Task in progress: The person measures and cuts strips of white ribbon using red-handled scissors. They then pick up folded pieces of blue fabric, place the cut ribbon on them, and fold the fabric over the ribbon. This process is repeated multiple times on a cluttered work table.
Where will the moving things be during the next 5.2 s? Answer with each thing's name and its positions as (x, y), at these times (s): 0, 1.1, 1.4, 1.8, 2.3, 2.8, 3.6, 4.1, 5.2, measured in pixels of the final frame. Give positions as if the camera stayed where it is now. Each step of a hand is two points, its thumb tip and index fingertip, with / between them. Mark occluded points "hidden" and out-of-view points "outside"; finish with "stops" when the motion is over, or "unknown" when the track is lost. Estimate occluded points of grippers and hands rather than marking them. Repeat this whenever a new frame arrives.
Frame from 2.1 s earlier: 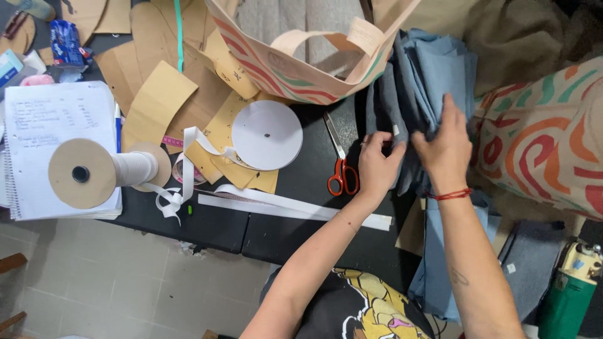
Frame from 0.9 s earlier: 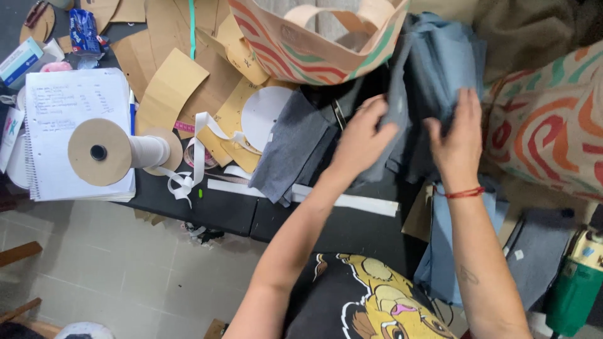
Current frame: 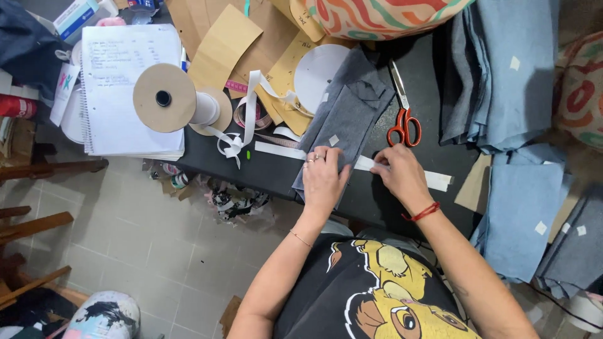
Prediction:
folded gray-blue fabric piece: (363, 92) (363, 92) (363, 92) (363, 92) (363, 92) (363, 92) (359, 96) (368, 92) (312, 126)
folded gray-blue fabric piece: (343, 122) (329, 141) (328, 144) (347, 135) (482, 224) (565, 248) stops
white ribbon strip: (364, 164) (291, 206) (307, 140) hidden hidden hidden hidden hidden hidden
white ribbon strip: (358, 167) (358, 167) (358, 167) (358, 167) (358, 167) (358, 167) (358, 167) (359, 160) (316, 130)
left hand: (347, 171)/(339, 155) (280, 143)/(279, 133) (280, 141)/(280, 130) (329, 160)/(315, 148) (490, 236)/(510, 207) (390, 179)/(394, 171) (339, 129)/(343, 121) (336, 123)/(335, 124) (300, 149)/(290, 146)
right hand: (374, 169)/(378, 164) (325, 207)/(326, 202) (330, 108)/(338, 107) (367, 158)/(365, 159) (522, 203)/(519, 220) (528, 203)/(550, 195) (371, 167)/(370, 160) (375, 169)/(371, 167) (337, 106)/(341, 91)

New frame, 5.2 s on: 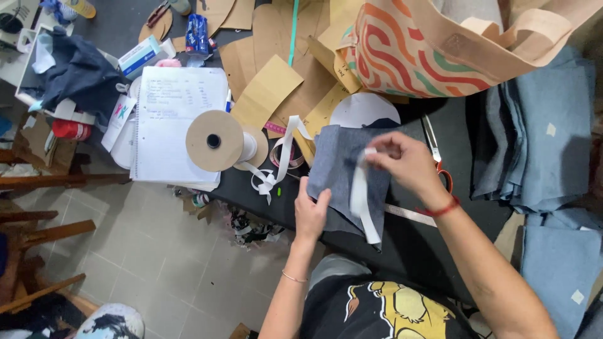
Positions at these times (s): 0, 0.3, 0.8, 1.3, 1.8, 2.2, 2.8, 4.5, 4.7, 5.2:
folded gray-blue fabric piece: (349, 179) (381, 183) (579, 269) outside outside outside outside stops
white ribbon strip: (360, 193) (375, 237) hidden hidden hidden hidden hidden hidden hidden hidden
pink and white measuring tape: (410, 215) (410, 215) (410, 215) (410, 215) (399, 217) (372, 200) stops
left hand: (330, 193)/(321, 189) (369, 189)/(354, 179) (537, 276)/(539, 208) outside (369, 234)/(375, 222) (311, 143)/(313, 135) (312, 131)/(310, 110) (400, 227)/(386, 223) stops
right hand: (372, 159)/(376, 145) (406, 170)/(401, 179) (523, 272)/(534, 266) outside (506, 266)/(500, 259) (350, 190)/(346, 185) (371, 219)/(369, 205) unknown

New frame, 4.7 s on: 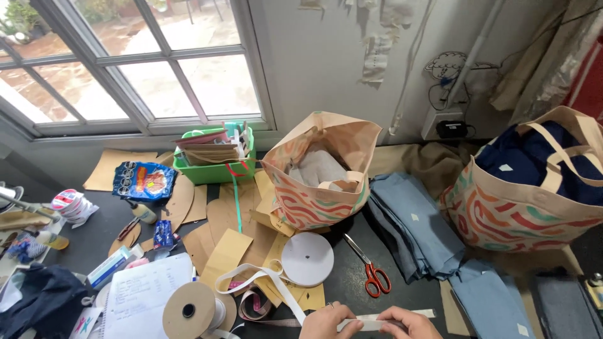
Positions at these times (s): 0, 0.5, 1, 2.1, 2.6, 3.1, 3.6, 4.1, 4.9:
red-handled scissors: (370, 269) (370, 269) (370, 269) (370, 269) (370, 269) (370, 269) (370, 272) (351, 336) outside
left hand: (360, 321)/(353, 321) (359, 321)/(353, 322) (330, 338)/(328, 333) (283, 320)/(276, 323) (267, 319)/(262, 320) (264, 317)/(266, 319) (307, 299)/(306, 299) (328, 296)/(317, 291) (346, 311)/(330, 303)
right hand: (382, 325)/(376, 322) (386, 322)/(376, 319) (430, 330)/(425, 322) (439, 310)/(445, 314) (441, 310)/(447, 313) (433, 305)/(436, 303) (374, 292)/(378, 281) outside outside

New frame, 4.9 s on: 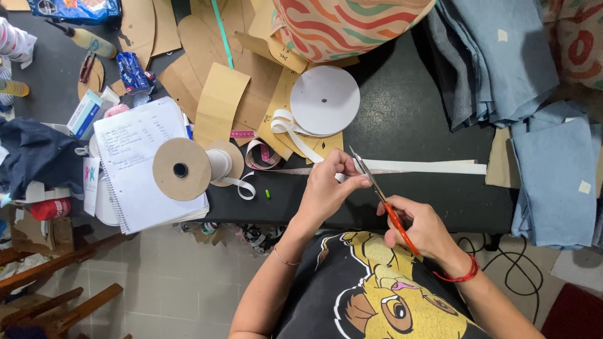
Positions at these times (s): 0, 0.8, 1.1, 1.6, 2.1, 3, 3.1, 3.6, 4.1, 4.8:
red-handled scissors: (387, 205) (546, 167) (529, 162) (501, 156) (504, 158) (504, 158) (505, 158) (377, 207) (353, 200) (352, 199)
left hand: (372, 182)/(351, 171) (357, 194)/(355, 176) (310, 176)/(295, 173) (287, 182)/(280, 191) (276, 178)/(271, 186) (264, 175)/(268, 184) (266, 174)/(269, 184) (301, 167)/(301, 166) (317, 167)/(300, 168) (327, 174)/(307, 175)
right hand: (380, 244)/(381, 215) (484, 173)/(513, 167) (496, 171)/(519, 167) (480, 164)/(497, 163) (483, 165)/(498, 165) (480, 167)/(495, 166) (480, 166)/(495, 166) (388, 231)/(374, 225) (350, 225)/(349, 219) (346, 228)/(348, 213)

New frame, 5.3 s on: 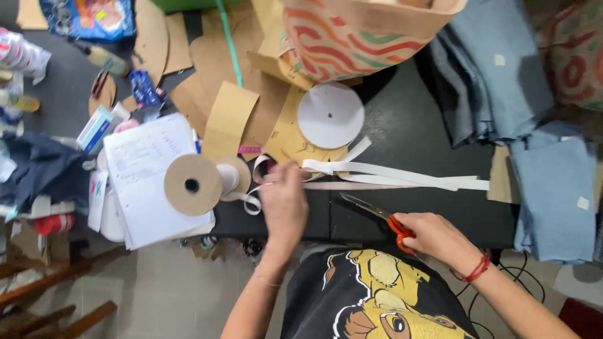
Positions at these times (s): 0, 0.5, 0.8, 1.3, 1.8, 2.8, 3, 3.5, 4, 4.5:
red-handled scissors: (389, 219) (414, 214) stops
folded light blue fabric piece: (503, 64) (503, 64) (497, 60) (520, 126) (448, 182) (459, 177) (460, 178) (575, 200) (566, 189) (566, 189)
white ribbon strip: (382, 171) (410, 179) (504, 151) outside outside (473, 174) hidden hidden hidden hidden
stack of folded blue fabrics: (479, 77) (479, 77) (479, 77) (479, 77) (479, 77) (479, 77) (479, 77) (479, 77) (489, 55) (486, 33)
left hand: (305, 184)/(305, 179) (398, 177)/(397, 172) (508, 120)/(511, 115) (519, 136)/(535, 145) (482, 181)/(488, 186) (429, 192)/(440, 191) (454, 178)/(441, 148) (566, 178)/(560, 147) (448, 120)/(432, 105) (489, 114)/(483, 79)
right hand: (403, 244)/(393, 218) (422, 202)/(425, 180) (501, 174)/(517, 133) outside outside (471, 203)/(469, 201) (506, 189)/(497, 189) (575, 220)/(588, 202) (487, 102)/(504, 82) (490, 63)/(518, 36)

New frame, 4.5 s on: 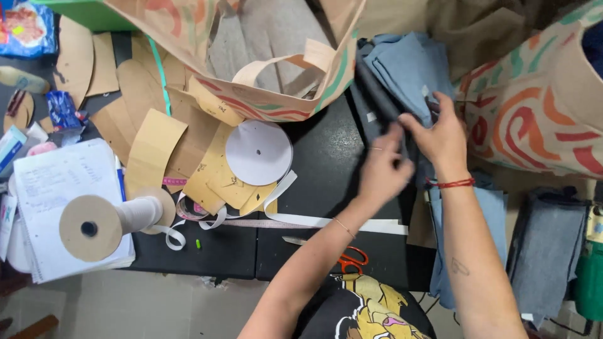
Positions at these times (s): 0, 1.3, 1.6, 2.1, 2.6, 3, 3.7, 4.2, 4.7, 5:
folded dark gray fabric piece: (380, 118) (331, 186) (325, 172) (317, 172) (299, 174) (312, 176) (449, 248) (555, 274) hidden hidden
white ribbon strip: (316, 221) (342, 226) (340, 233) (374, 301) (309, 250) (302, 174) hidden hidden hidden hidden
pink and white measuring tape: (278, 224) (278, 224) (278, 224) (278, 224) (278, 224) (278, 224) (278, 224) (323, 226) (294, 227) (290, 238)
stack of folded blue fabrics: (410, 85) (405, 114) stops
left hand: (408, 165)/(403, 130) (302, 206)/(320, 175) (317, 201)/(320, 189) (324, 187)/(315, 188) (261, 171)/(255, 156) (290, 183)/(290, 164) (305, 207)/(307, 203) (277, 228)/(283, 223) (243, 243)/(235, 222) (237, 231)/(233, 221)
right hand: (408, 117)/(435, 93) (345, 228)/(346, 219) (356, 233)/(358, 233) (419, 314)/(420, 316) (331, 215)/(331, 208) (309, 194)/(307, 189) (462, 245)/(482, 227) (460, 251)/(448, 239) (356, 257)/(362, 231) (351, 253)/(353, 238)

